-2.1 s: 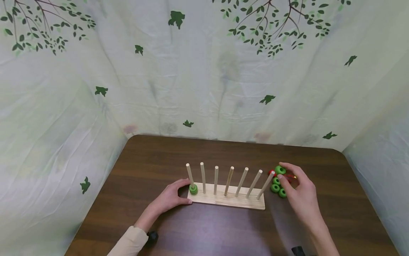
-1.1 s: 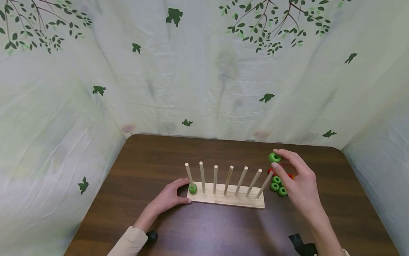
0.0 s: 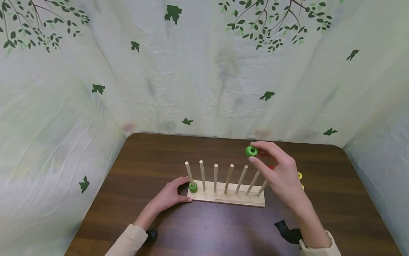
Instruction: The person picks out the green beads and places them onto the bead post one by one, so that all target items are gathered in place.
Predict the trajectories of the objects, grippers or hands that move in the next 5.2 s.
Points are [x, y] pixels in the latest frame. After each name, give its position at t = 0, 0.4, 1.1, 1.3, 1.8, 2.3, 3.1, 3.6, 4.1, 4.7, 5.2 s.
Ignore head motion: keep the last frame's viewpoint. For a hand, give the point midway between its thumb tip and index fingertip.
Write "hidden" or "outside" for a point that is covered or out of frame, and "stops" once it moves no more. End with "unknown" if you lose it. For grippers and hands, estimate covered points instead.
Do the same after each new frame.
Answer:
green ring bead: [251, 151] [242, 152] [220, 151] [214, 152] [201, 154] [190, 157] [187, 165] [187, 165] [193, 184] stops
right hand: [244, 154] [235, 154] [213, 154] [207, 156] [194, 157] [184, 159] [181, 166] [181, 167] [181, 162] [189, 182] [203, 194]

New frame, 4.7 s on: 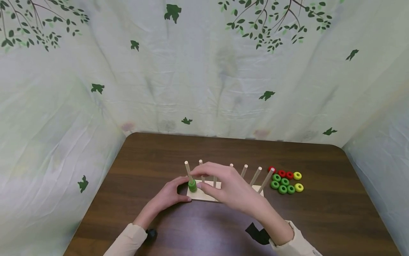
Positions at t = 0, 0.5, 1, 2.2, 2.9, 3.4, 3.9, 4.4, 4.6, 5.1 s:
green ring bead: [291, 189] [291, 189] [291, 189] [291, 189] [291, 189] [292, 189] [291, 190] [291, 192] [291, 189] [287, 176]
right hand: [189, 181] [203, 193] [222, 202] [269, 199] [284, 191] [283, 188] [282, 189] [283, 189] [283, 187] [280, 176]

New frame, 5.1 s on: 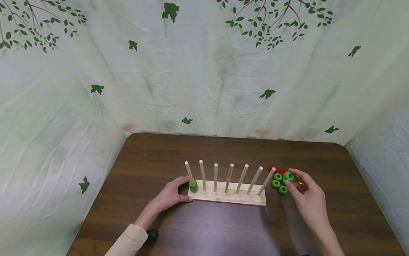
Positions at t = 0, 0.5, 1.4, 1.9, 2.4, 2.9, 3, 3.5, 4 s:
green ring bead: [288, 176] [284, 163] [264, 150] [246, 150] [226, 152] [210, 151] [207, 151] [195, 154] [186, 159]
right hand: [281, 176] [277, 163] [256, 152] [238, 152] [218, 154] [201, 153] [199, 154] [187, 156] [179, 161]

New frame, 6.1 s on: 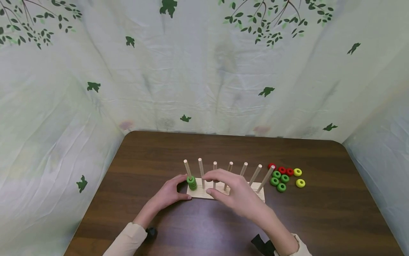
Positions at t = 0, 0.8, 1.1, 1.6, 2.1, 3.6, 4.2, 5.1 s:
green ring bead: [281, 187] [281, 187] [281, 187] [281, 187] [281, 187] [285, 187] [284, 171] [271, 147]
right hand: [199, 186] [226, 202] [241, 202] [266, 195] [274, 186] [277, 185] [278, 171] [265, 149]

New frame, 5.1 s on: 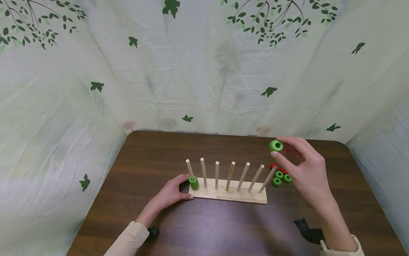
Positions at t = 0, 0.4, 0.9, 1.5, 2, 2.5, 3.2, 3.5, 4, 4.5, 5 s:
green ring bead: [276, 146] [255, 144] [235, 143] [213, 145] [196, 153] [187, 157] [188, 162] [188, 162] [193, 176] stops
right hand: [268, 149] [248, 147] [227, 147] [205, 149] [188, 156] [182, 159] [182, 163] [183, 164] [184, 163] [197, 178] [216, 197]

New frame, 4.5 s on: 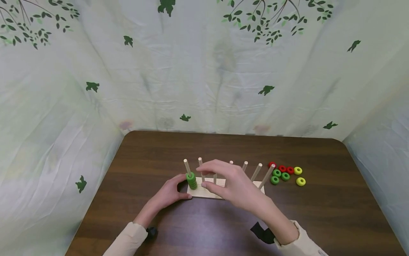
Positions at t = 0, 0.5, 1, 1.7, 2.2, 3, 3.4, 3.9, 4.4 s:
green ring bead: [275, 180] [275, 180] [275, 180] [275, 180] [275, 180] [275, 184] [279, 181] [283, 169] [282, 151]
right hand: [194, 178] [213, 196] [240, 203] [270, 184] [267, 179] [267, 184] [272, 179] [276, 168] [274, 153]

